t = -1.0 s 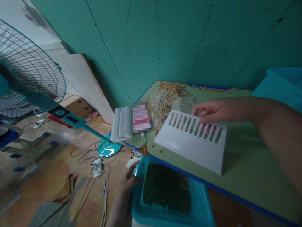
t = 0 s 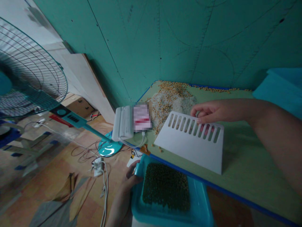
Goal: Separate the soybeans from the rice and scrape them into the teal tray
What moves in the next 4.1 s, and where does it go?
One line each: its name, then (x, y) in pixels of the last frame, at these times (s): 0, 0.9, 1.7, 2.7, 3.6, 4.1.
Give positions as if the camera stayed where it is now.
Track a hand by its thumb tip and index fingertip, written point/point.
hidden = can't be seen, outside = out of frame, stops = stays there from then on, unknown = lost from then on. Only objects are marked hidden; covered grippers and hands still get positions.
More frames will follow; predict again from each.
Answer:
white slotted plastic scraper: (192, 140) (186, 147) (199, 133) (183, 123) (178, 130) (176, 133)
teal tray holding beans: (170, 193) (164, 190) (164, 190) (166, 192) (164, 189) (164, 190)
left hand: (141, 177)/(140, 162) (136, 173)/(134, 158) (137, 177)/(137, 160) (138, 178)/(138, 164) (136, 175)/(136, 160) (137, 176)/(137, 160)
right hand: (197, 125)/(195, 123) (190, 131)/(189, 129) (202, 118)/(203, 119) (187, 109)/(183, 108) (181, 114)/(178, 114) (180, 116)/(176, 116)

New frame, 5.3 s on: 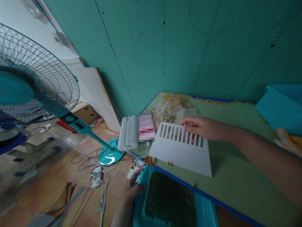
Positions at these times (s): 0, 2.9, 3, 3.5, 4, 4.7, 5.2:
white slotted plastic scraper: (182, 148) (177, 157) (179, 155) (188, 148) (193, 135) (197, 118) (189, 108)
teal tray holding beans: (173, 202) (168, 201) (171, 201) (170, 194) (177, 194) (180, 194) (181, 195)
pile of mixed rice and soybeans: (174, 111) (174, 111) (174, 111) (174, 111) (172, 115) (169, 118) (165, 119)
left hand: (144, 186)/(144, 171) (145, 183)/(144, 170) (145, 183)/(144, 170) (144, 180)/(144, 167) (153, 185)/(151, 171) (155, 188)/(155, 172) unknown
right hand: (183, 130)/(180, 130) (180, 174)/(175, 169) (187, 169)/(181, 166) (198, 155)/(189, 151) (208, 133)/(200, 131) (205, 107)/(199, 109) (198, 98)/(191, 99)

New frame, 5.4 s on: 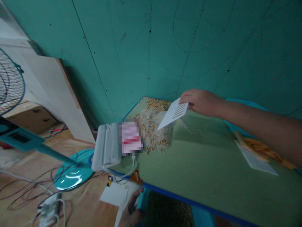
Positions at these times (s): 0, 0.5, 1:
white slotted plastic scraper: (173, 113) (161, 123) (174, 129)
right hand: (184, 105)/(179, 106) (173, 113)/(169, 112) (192, 123)/(185, 119)

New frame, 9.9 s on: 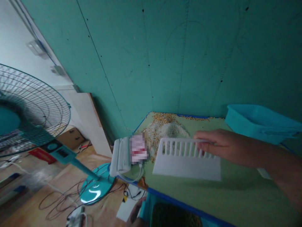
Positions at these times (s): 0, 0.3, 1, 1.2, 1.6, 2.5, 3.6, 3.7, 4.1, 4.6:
white slotted plastic scraper: (187, 159) (188, 142) (198, 144) (197, 147) (197, 148) (190, 177) (201, 154) (198, 152) (193, 140) (217, 137)
teal tray holding beans: hidden (178, 217) outside outside outside outside stops
right hand: (196, 148)/(203, 155) (196, 135)/(196, 139) (201, 133)/(202, 136) (199, 136)/(201, 139) (199, 137)/(200, 140) (195, 166)/(193, 165) (207, 145)/(204, 145) (203, 145)/(201, 147) (200, 136)/(199, 137) (220, 128)/(217, 130)

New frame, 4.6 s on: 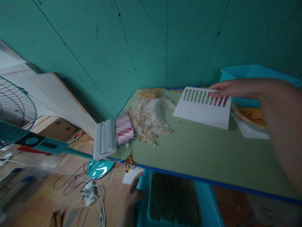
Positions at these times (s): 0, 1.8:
white slotted plastic scraper: (204, 107) (171, 118)
right hand: (208, 96)/(205, 99) (174, 106)/(174, 109)

